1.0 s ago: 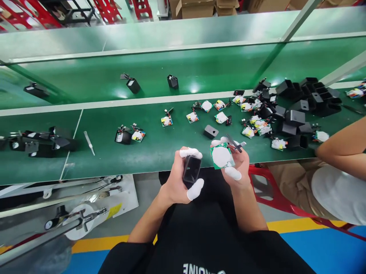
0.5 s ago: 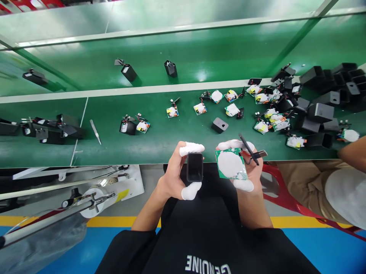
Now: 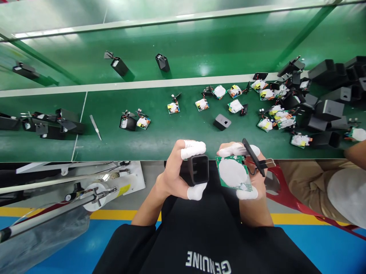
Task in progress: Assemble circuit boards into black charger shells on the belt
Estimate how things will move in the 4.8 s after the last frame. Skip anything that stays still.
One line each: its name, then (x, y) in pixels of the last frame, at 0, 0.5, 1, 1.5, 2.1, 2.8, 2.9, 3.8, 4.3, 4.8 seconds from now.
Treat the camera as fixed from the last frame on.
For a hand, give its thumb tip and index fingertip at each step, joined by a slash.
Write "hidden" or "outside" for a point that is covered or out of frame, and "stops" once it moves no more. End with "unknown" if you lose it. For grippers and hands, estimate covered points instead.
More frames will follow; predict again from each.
black charger shell: (198, 170) (188, 158) (190, 158) (191, 159) (192, 159) (196, 150) (197, 150) (198, 144) (186, 149) (189, 152)
circuit board with black plug cap: (234, 173) (208, 164) (202, 165) (200, 163) (198, 159) (200, 142) (202, 141) (194, 140) (191, 139) (197, 143)
left hand: (211, 186)/(200, 153) (205, 156)/(180, 159) (199, 158)/(183, 163) (205, 163)/(185, 164) (208, 157)/(188, 159) (203, 154)/(195, 142) (202, 156)/(195, 141) (194, 152)/(192, 138) (189, 157)/(188, 141) (183, 155)/(191, 151)
right hand: (238, 198)/(241, 156) (201, 188)/(220, 151) (195, 182)/(214, 156) (196, 177)/(210, 156) (189, 171)/(199, 144) (203, 161)/(198, 147) (201, 160)/(203, 144) (201, 153)/(205, 141) (203, 146)/(191, 144) (198, 144)/(192, 147)

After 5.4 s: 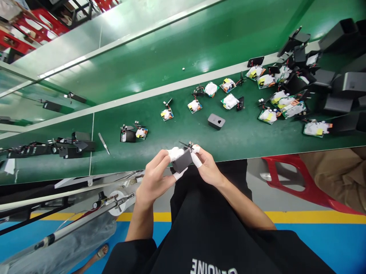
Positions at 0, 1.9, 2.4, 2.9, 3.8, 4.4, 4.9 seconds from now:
black charger shell: (182, 161) (194, 167) (191, 169) (191, 158) (188, 167) (184, 172) (189, 173)
circuit board with black plug cap: (189, 151) (201, 155) (198, 156) (196, 147) (196, 161) (193, 168) (198, 168)
left hand: (182, 166)/(181, 162) (190, 172)/(190, 165) (187, 176)/(186, 168) (207, 168)/(191, 149) (201, 185)/(191, 158) (197, 187)/(186, 162) (200, 187)/(190, 164)

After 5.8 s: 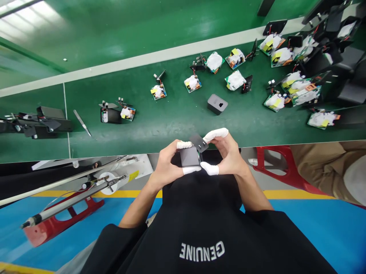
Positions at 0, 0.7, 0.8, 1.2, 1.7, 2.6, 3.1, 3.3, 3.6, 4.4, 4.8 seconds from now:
black charger shell: (189, 157) (195, 159) (194, 156) (192, 152) (193, 150) (185, 147) (186, 147) (179, 145) (177, 145) (176, 143) (176, 142)
circuit board with black plug cap: (200, 153) (206, 153) (205, 151) (204, 145) (204, 142) (196, 146) hidden hidden hidden hidden hidden
left hand: (200, 171)/(191, 148) (204, 176)/(195, 150) (203, 173)/(194, 147) (201, 169)/(191, 143) (203, 169)/(192, 141) (191, 157)/(180, 140) (194, 152)/(184, 143) (191, 151)/(179, 142) (188, 155)/(178, 141) (184, 149)/(176, 138) (185, 147)/(176, 138)
right hand: (199, 169)/(208, 139) (204, 172)/(211, 141) (202, 172)/(212, 138) (200, 168)/(219, 137) (201, 163)/(221, 137) (207, 146)/(214, 141) (200, 149)/(202, 156) (195, 146)/(198, 154) (191, 147)/(198, 155) stops

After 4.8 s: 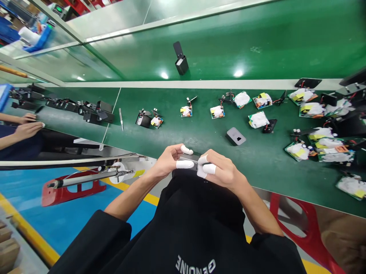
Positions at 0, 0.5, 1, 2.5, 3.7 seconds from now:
black charger shell: (189, 160) (165, 129) (177, 146) (194, 161) (187, 159)
circuit board with black plug cap: hidden (174, 128) (186, 139) (185, 157) (183, 159)
left hand: (195, 167)/(190, 155) (172, 136)/(159, 124) (184, 159)/(172, 139) (195, 163)/(193, 159) (201, 163)/(198, 155)
right hand: (201, 166)/(205, 176) (204, 157)/(206, 161) (200, 155)/(200, 161) (195, 163)/(199, 169) (213, 169)/(210, 162)

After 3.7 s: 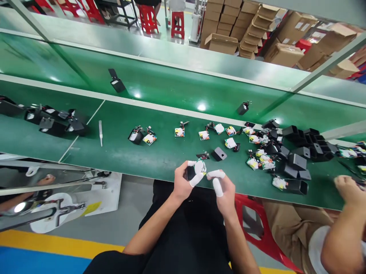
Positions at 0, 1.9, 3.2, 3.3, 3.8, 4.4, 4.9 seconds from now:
black charger shell: (190, 172) (177, 214) (175, 203) (174, 203) (173, 204) (174, 204) (177, 204)
circuit board with black plug cap: (200, 167) (169, 134) stops
circuit board with black plug cap: (150, 139) (216, 217) (194, 206) (193, 206) (193, 205) (194, 204) (199, 205)
left hand: (204, 173)/(199, 168) (192, 232)/(180, 198) (193, 222)/(179, 188) (193, 222)/(179, 190) (192, 220)/(179, 190) (195, 222)/(182, 190) (197, 222)/(184, 190)
right hand: (213, 177)/(208, 173) (211, 252)/(204, 200) (179, 232)/(187, 201) (178, 234)/(186, 202) (177, 223)/(186, 204) (180, 226)/(189, 201) (185, 231)/(196, 203)

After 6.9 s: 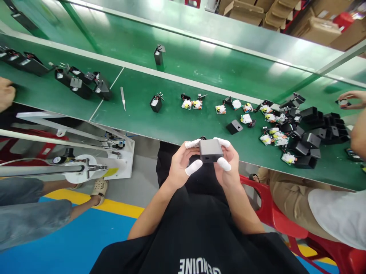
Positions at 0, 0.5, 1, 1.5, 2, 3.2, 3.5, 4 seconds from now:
black charger shell: (210, 150) (208, 148) (204, 146) (208, 150) (206, 138) (218, 122) (216, 126) (211, 125)
circuit board with black plug cap: (202, 148) (200, 151) (198, 154) (197, 149) (194, 138) (208, 131) (208, 131) (209, 136)
left hand: (202, 163)/(198, 143) (202, 150)/(201, 143) (200, 145)/(197, 140) (206, 160)/(196, 153) (208, 146)/(193, 142) (211, 119)/(203, 124) (211, 128)/(203, 117) (206, 130)/(203, 118)
right hand: (215, 159)/(217, 141) (213, 147)/(212, 145) (204, 146)/(207, 146) (210, 154)/(219, 153) (208, 143)/(214, 141) (230, 111)/(220, 128) (229, 116)/(222, 130) (214, 124)/(223, 131)

